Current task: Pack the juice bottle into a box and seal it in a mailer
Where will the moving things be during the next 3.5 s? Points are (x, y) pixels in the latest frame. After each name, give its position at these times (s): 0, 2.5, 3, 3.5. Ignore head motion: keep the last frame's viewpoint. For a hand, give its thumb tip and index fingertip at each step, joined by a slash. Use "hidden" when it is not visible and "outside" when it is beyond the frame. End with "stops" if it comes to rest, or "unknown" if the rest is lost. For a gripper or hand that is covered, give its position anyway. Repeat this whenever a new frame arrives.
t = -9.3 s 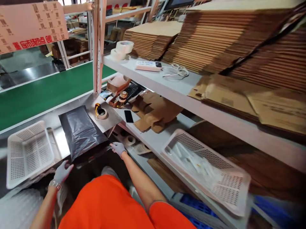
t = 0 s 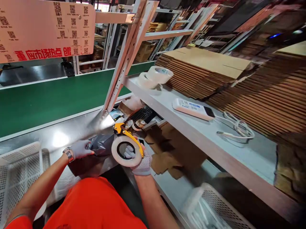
black plastic mailer bag: (98, 148) (90, 151) (90, 153) (89, 146)
tape roll with yellow dispenser: (127, 148) hidden (118, 147) (121, 147)
left hand: (94, 148)/(91, 144) (81, 143)/(79, 132) (66, 161)/(72, 156) (75, 142)/(70, 137)

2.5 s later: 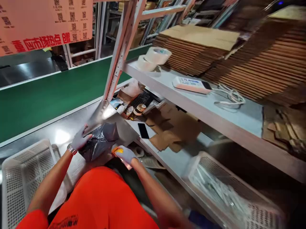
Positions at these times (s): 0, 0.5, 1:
left hand: (90, 134)/(86, 124) (77, 153)/(82, 149) (83, 134)/(77, 131)

